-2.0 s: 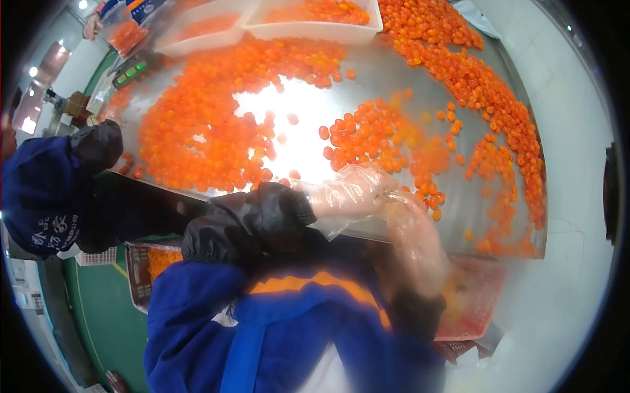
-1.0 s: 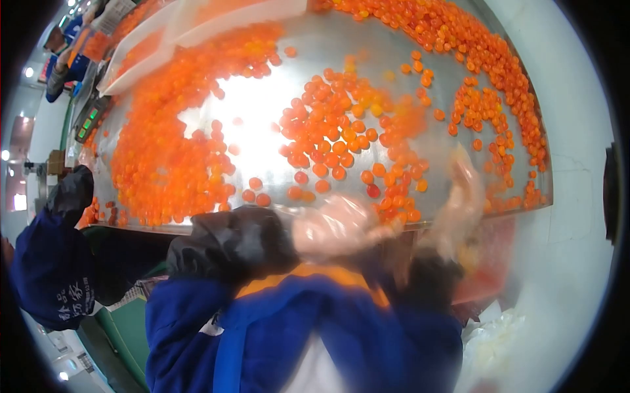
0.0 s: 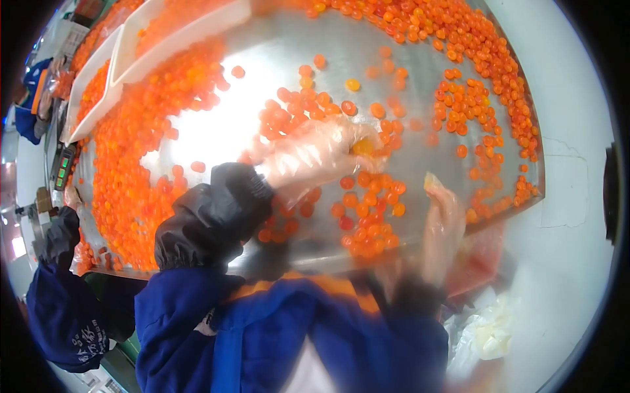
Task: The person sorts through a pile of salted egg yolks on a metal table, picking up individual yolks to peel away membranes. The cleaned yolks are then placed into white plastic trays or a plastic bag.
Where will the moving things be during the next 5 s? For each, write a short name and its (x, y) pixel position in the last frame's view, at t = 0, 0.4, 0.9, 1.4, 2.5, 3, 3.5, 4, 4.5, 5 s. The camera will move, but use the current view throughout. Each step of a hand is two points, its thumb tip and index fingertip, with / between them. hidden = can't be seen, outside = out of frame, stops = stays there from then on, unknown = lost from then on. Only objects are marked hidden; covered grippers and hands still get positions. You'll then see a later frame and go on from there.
yellow egg yolk: (363, 147) (350, 199) hidden hidden hidden hidden hidden hidden hidden hidden
left hand: (367, 162)/(370, 152) (348, 220)/(356, 202) (346, 215)/(347, 208) (369, 247)/(392, 223) (302, 187)/(308, 162) (300, 253)/(323, 241) (283, 258)/(294, 251) (290, 258)/(303, 246) (291, 247)/(306, 239) (283, 241)/(301, 217)
right hand: (434, 204)/(434, 189) (366, 206)/(367, 196) (427, 226)/(433, 216) (465, 291)/(485, 282) (416, 226)/(417, 228) (485, 260)/(486, 252) (365, 199)/(365, 198) (358, 202)/(358, 200) (347, 203)/(345, 198) (345, 213)/(345, 212)

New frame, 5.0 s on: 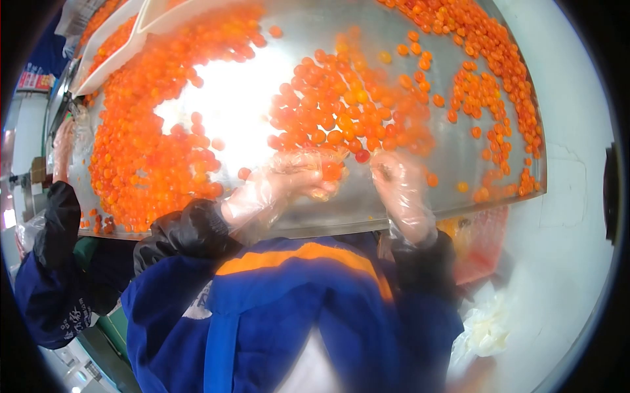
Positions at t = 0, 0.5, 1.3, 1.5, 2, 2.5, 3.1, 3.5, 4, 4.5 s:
left hand: (322, 178)/(339, 160) (326, 178)/(338, 158) (332, 147)/(335, 131) (360, 166)/(370, 134) (370, 185)/(388, 154) (387, 145)/(390, 114) (343, 152)/(354, 119) (356, 134)/(363, 106) (343, 142)/(352, 123) (309, 115)/(321, 99)
right hand: (376, 169)/(376, 167) (352, 182)/(351, 171) (489, 250)/(496, 240) (489, 239)/(502, 224) (508, 158)/(516, 159) (462, 120)/(465, 91) (463, 102)/(466, 98) (373, 143)/(363, 113) (364, 147)/(369, 133) (473, 202)/(479, 195)

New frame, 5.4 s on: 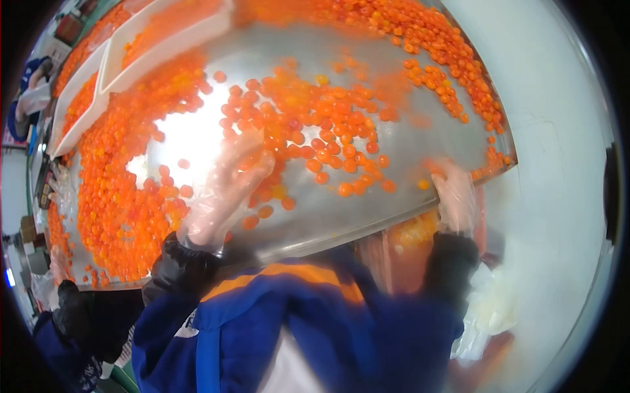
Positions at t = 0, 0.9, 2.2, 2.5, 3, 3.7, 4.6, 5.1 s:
light orange egg yolk: hidden (299, 172) (315, 176) (316, 177) (317, 176) (278, 207) hidden hidden
left hand: (262, 167)/(258, 147) (284, 184)/(296, 170) (286, 188)/(303, 174) (285, 190)/(301, 172) (284, 195)/(298, 175) (283, 189)/(301, 177) (259, 161)/(280, 164) (214, 130)/(237, 142)
right hand: (437, 174)/(439, 166) (301, 179)/(294, 159) (313, 178)/(305, 167) (310, 179)/(305, 168) (320, 179)/(309, 170) (301, 196)/(290, 171) (425, 174)/(434, 174) (386, 173)/(387, 166)

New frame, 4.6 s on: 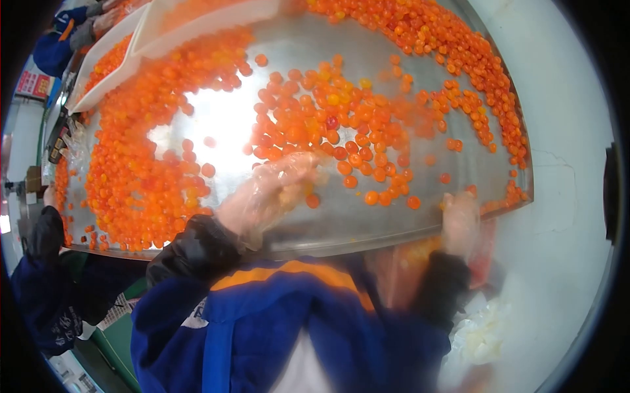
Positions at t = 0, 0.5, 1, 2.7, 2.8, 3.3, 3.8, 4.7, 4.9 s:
left hand: (297, 155)/(316, 162) (252, 113)/(274, 130) (311, 73)/(319, 52) (399, 26)/(389, 41) (391, 31)/(386, 48) (337, 98)/(338, 86) (280, 155)/(282, 126) (296, 159)/(283, 118) (337, 175)/(332, 132)
right hand: (450, 197)/(457, 198) (413, 188)/(415, 182) (489, 124)/(500, 121) (405, 44)/(408, 38) (403, 56)/(404, 55) (380, 122)/(391, 107) (356, 160)/(368, 130) (412, 108)/(429, 93) (379, 121)/(390, 99)

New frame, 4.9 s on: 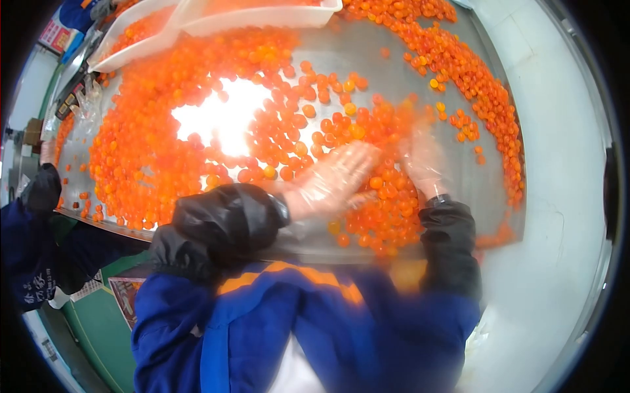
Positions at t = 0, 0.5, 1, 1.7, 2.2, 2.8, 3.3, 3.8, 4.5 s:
left hand: (364, 190)/(365, 150) (338, 197)/(350, 166) (355, 147)/(352, 141) (336, 163)/(342, 156) (312, 178)/(317, 164) (282, 179)/(290, 166) (325, 179)/(336, 169) (326, 184)/(337, 172) (329, 199)/(328, 193)
right hand: (402, 147)/(415, 129) (420, 185)/(436, 166) (401, 175)/(419, 158) (378, 184)/(370, 171) (379, 166)/(366, 154) (349, 161)/(350, 152) (347, 190)/(333, 163) (346, 185)/(347, 176) (401, 174)/(404, 166)

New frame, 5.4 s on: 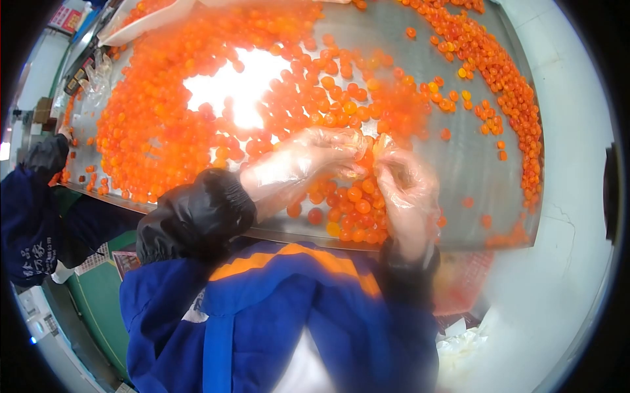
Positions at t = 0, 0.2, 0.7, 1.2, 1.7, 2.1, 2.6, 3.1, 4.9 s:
orange egg yolk: hidden hidden hidden hidden hidden (358, 166) (342, 162) (341, 161) hidden
left hand: (357, 153)/(363, 154) (357, 158)/(367, 152) (360, 169)/(373, 157) (364, 188)/(373, 181) (358, 187)/(373, 181) (346, 180)/(365, 143) (349, 149)/(351, 155) (341, 133)/(342, 169) (326, 116)/(334, 101)
right hand: (380, 168)/(382, 159) (377, 166)/(380, 159) (372, 163)/(375, 155) (409, 163)/(415, 153) (397, 167)/(401, 159) (368, 165)/(373, 156) (347, 172)/(349, 160) (347, 172)/(349, 160) (385, 150)/(390, 140)

